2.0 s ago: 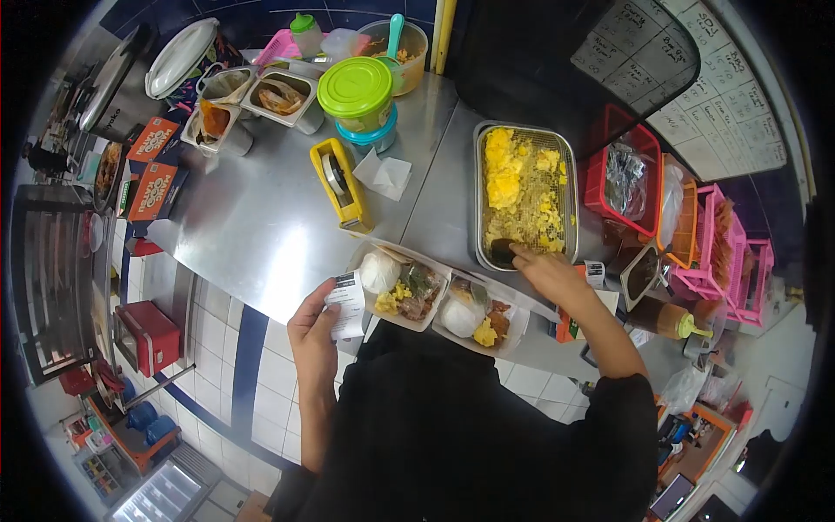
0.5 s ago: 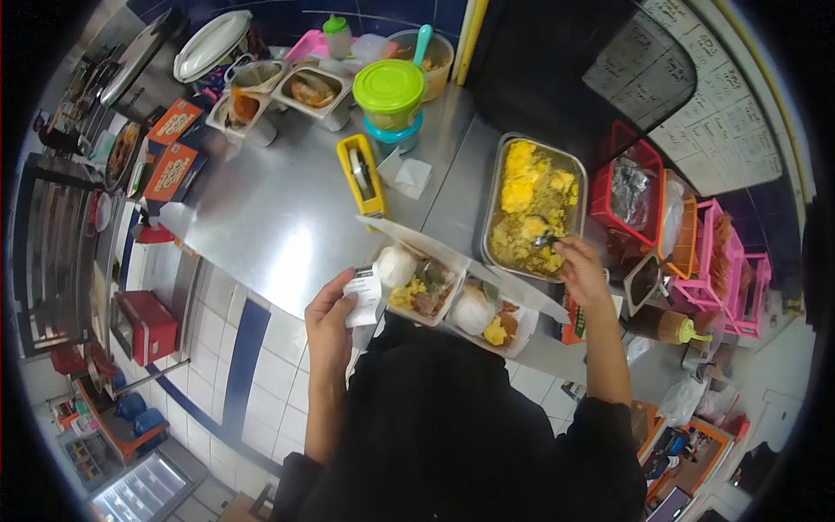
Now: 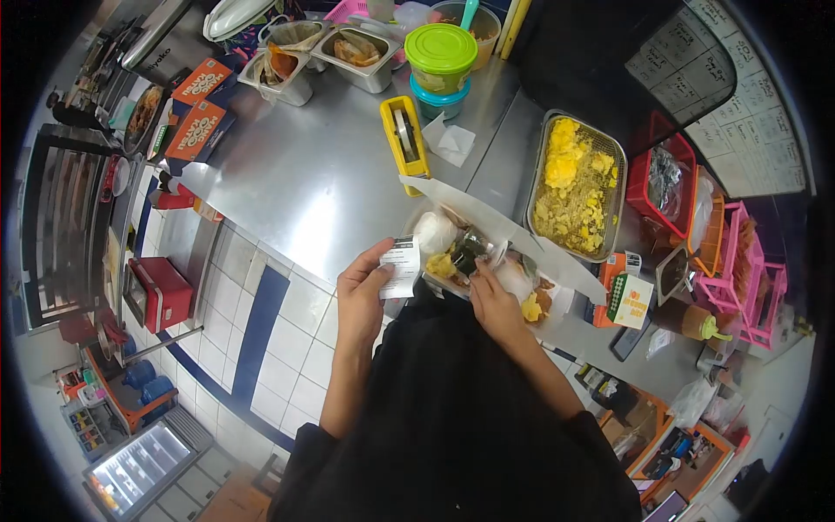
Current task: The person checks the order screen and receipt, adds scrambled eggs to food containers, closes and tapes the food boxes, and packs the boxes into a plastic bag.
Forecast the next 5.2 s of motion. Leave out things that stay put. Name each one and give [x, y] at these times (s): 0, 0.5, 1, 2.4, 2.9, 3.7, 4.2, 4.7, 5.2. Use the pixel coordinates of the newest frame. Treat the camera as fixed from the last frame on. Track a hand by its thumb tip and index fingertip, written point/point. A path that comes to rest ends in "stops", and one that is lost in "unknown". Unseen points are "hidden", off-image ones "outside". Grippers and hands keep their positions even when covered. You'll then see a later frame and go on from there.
white paper receipt: [399, 268] [391, 267] [385, 272] [342, 265] [331, 278] [366, 259] [316, 259] [553, 308] [551, 301]
black serving spoon: [470, 258] [607, 207] [585, 170] stops
orange Mang Katsu meal box: [447, 251] [447, 251] [447, 251] [447, 251] [447, 251] [453, 247] [351, 208] [321, 195] [321, 195]
orange Mang Katsu meal box: [524, 290] [524, 290] [524, 290] [524, 290] [524, 290] [526, 292] [432, 246] [412, 230] [412, 230]
small clear sauce packet: [475, 245] [475, 245] [467, 234] [431, 219] [377, 236] [379, 220] [379, 220] hidden hidden
left hand: [388, 267]/[391, 242] [382, 269]/[384, 243] [373, 274]/[375, 249] [328, 271]/[327, 248] [314, 284]/[312, 263] [354, 257]/[355, 241] [316, 261]/[306, 240] [531, 289]/[538, 266] [534, 288]/[525, 283]
right hand: [471, 288]/[475, 279] [623, 246]/[630, 238] [477, 250]/[474, 240] [439, 238]/[448, 221] [408, 241]/[416, 226] [566, 309]/[562, 304] [482, 270]/[480, 255] [554, 314]/[570, 299] [560, 325]/[567, 307]

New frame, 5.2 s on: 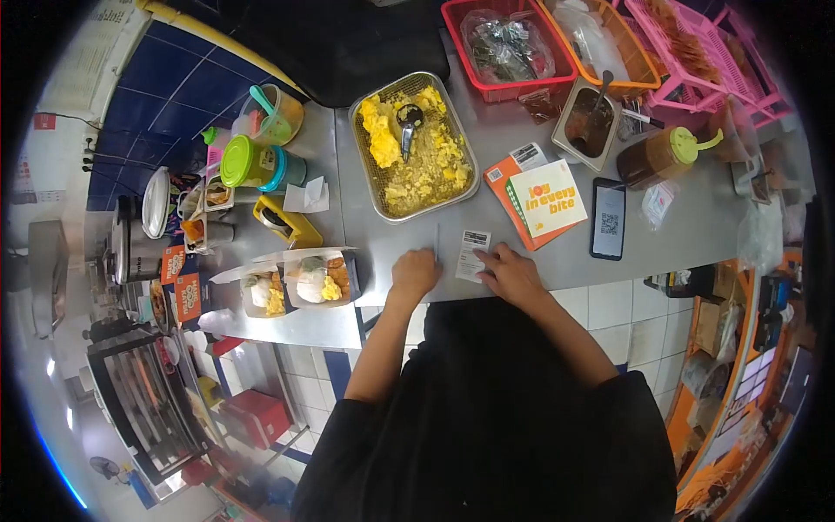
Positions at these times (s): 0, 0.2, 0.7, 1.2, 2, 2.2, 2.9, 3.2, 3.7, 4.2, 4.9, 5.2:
white paper receipt: [472, 256] [469, 250] [469, 249] [469, 250] [480, 240] [495, 251] [519, 254] stops
orange Mang Katsu meal box: [320, 279] [320, 279] [320, 279] [320, 279] [320, 279] [320, 279] [320, 279] [318, 280] [334, 286] [351, 281] [362, 282] [353, 283]
thin pen: [436, 243] [424, 276] [443, 286] [445, 275] [480, 279] [490, 287] [473, 249] [464, 230] stops
left hand: [436, 259]/[429, 259] [440, 274]/[440, 274] [457, 278]/[453, 276] [457, 269]/[454, 266] [485, 269]/[487, 254] [492, 277]/[500, 261] [420, 258]/[404, 227] [308, 326]/[301, 316] [279, 277]/[263, 255] [302, 297]/[301, 283] [322, 295]/[314, 278] [337, 315]/[335, 273]
right hand: [483, 276]/[479, 254] [479, 272]/[478, 246] [479, 273]/[477, 246] [481, 275]/[477, 246] [530, 262]/[581, 232] [527, 245]/[580, 208] [505, 292]/[515, 286] [345, 287]/[359, 281] [355, 275]/[345, 234] [372, 289]/[360, 264] [376, 270]/[380, 247] [368, 307]/[332, 279]

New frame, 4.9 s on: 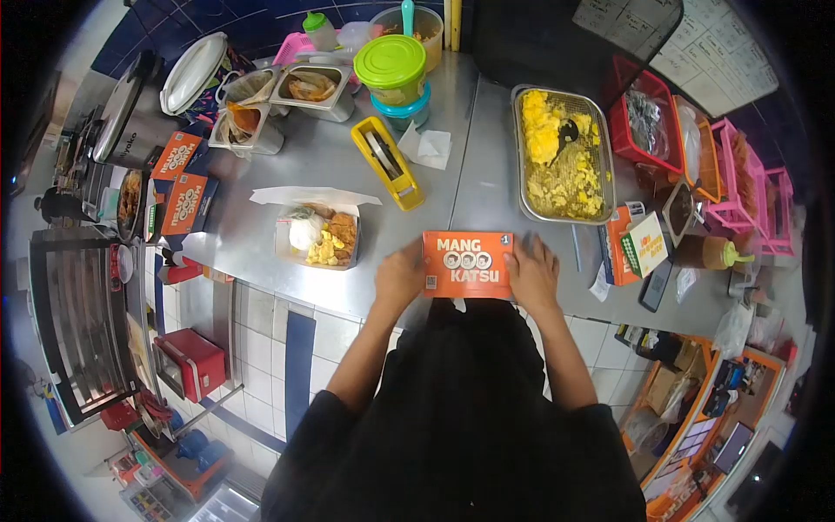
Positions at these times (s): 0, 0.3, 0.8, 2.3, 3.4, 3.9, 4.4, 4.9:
orange Mang Katsu meal box: [318, 235] [318, 235] [318, 235] [316, 233] [385, 243] [386, 246] [373, 251] [375, 251]
orange Mang Katsu meal box: [467, 264] [467, 262] [474, 253] [470, 208] stops
left hand: [431, 265]/[417, 240] [444, 292]/[467, 246] [401, 172]/[404, 179] [337, 257]/[336, 265] [327, 260]/[332, 258] [338, 284]/[332, 269] [300, 261]/[291, 243] [293, 253]/[289, 244]
right hand: [510, 259]/[517, 237] [493, 295]/[470, 253] [486, 293]/[484, 260] [436, 277]/[434, 268] [422, 219]/[430, 232] [425, 236]/[425, 244] [421, 226]/[423, 204] [402, 235]/[396, 209]

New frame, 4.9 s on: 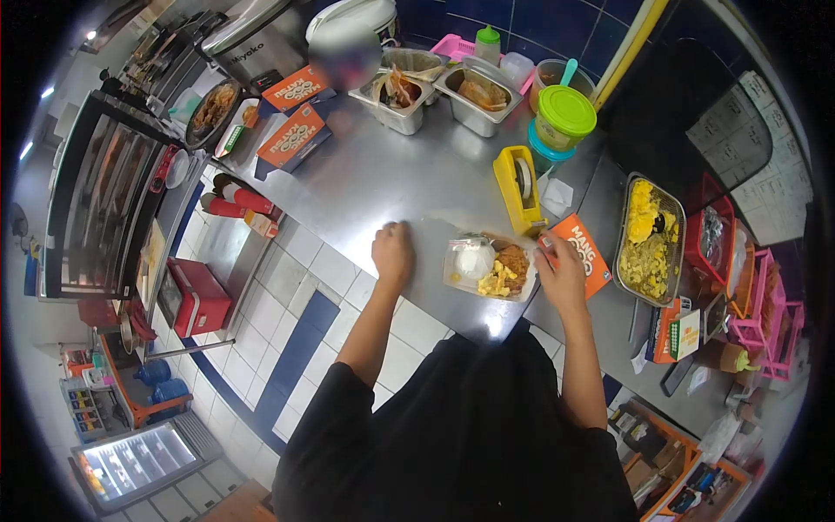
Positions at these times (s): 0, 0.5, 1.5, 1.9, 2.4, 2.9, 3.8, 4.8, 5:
orange Mang Katsu meal box: [489, 265] [491, 263] [495, 288] [498, 288] [504, 298] [509, 293] [490, 292] [591, 281] [589, 289]
left hand: [403, 235]/[403, 225] [453, 274]/[447, 244] [459, 277]/[455, 237] [462, 308]/[497, 270] [542, 209]/[537, 215] [533, 231]/[525, 232] [481, 319]/[470, 321] [589, 324]/[588, 259] [577, 323]/[596, 272]
right hand: [542, 259]/[544, 235] [517, 287]/[526, 262] [525, 282]/[531, 257] [510, 320]/[502, 283] [507, 322]/[508, 293] [511, 322]/[514, 290] [501, 322]/[504, 290] [590, 317]/[594, 306] [633, 329]/[631, 329]

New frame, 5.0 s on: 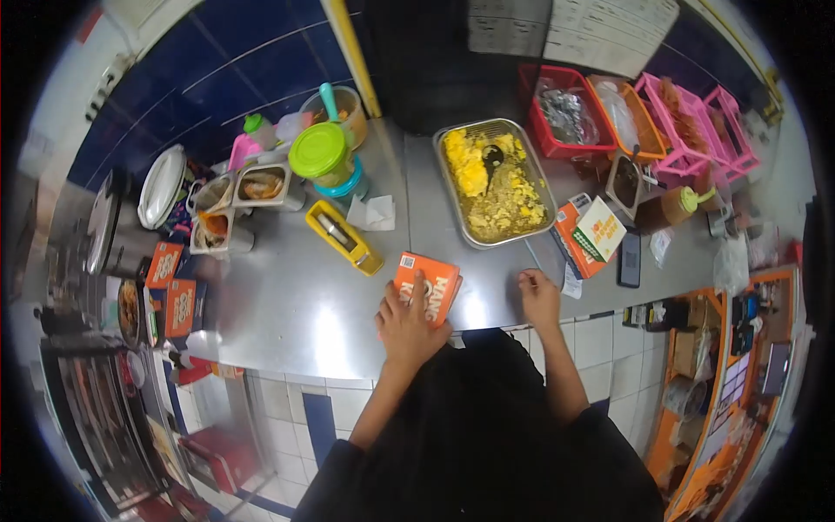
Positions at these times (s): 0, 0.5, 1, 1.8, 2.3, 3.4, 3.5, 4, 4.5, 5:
white paper receipt: [571, 283] [569, 282] [467, 300] [448, 290] stops
orange Mang Katsu meal box: [425, 288] [423, 306] [435, 302] stops
left hand: [441, 321]/[417, 271] [408, 305]/[391, 288] [459, 304]/[462, 304] [429, 286]/[411, 274] [352, 249]/[356, 249] [354, 269]/[353, 281] [343, 257]/[346, 263] [367, 263]/[370, 261] [434, 299]/[422, 283] [407, 333]/[393, 342]
right hand: [523, 276]/[524, 275] [580, 283]/[595, 280] [480, 306]/[476, 298] [461, 284]/[459, 273] [452, 302]/[458, 270] [456, 303]/[467, 258] [452, 307]/[465, 259] [447, 308]/[446, 267] [459, 295]/[447, 269] [466, 318]/[466, 273]

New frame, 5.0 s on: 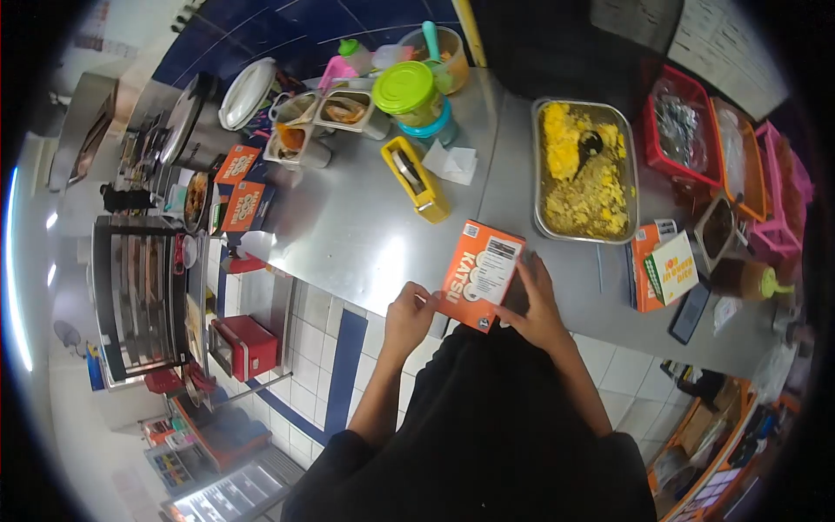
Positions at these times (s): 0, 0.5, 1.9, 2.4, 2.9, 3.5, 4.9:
white tissue: [450, 162] [450, 162] [332, 249] [345, 226] [375, 264] [361, 273] [630, 426]
left hand: [440, 296]/[424, 299] [454, 258]/[453, 259] [323, 253]/[322, 252] [337, 230]/[335, 228] [373, 268]/[369, 260] [356, 278]/[353, 271] [634, 427]/[638, 416]
right hand: [501, 305]/[519, 259] [579, 282]/[583, 270] [558, 288]/[560, 288] [561, 290]/[563, 290] [558, 289]/[560, 288] [550, 311]/[552, 310] [655, 413]/[643, 401]

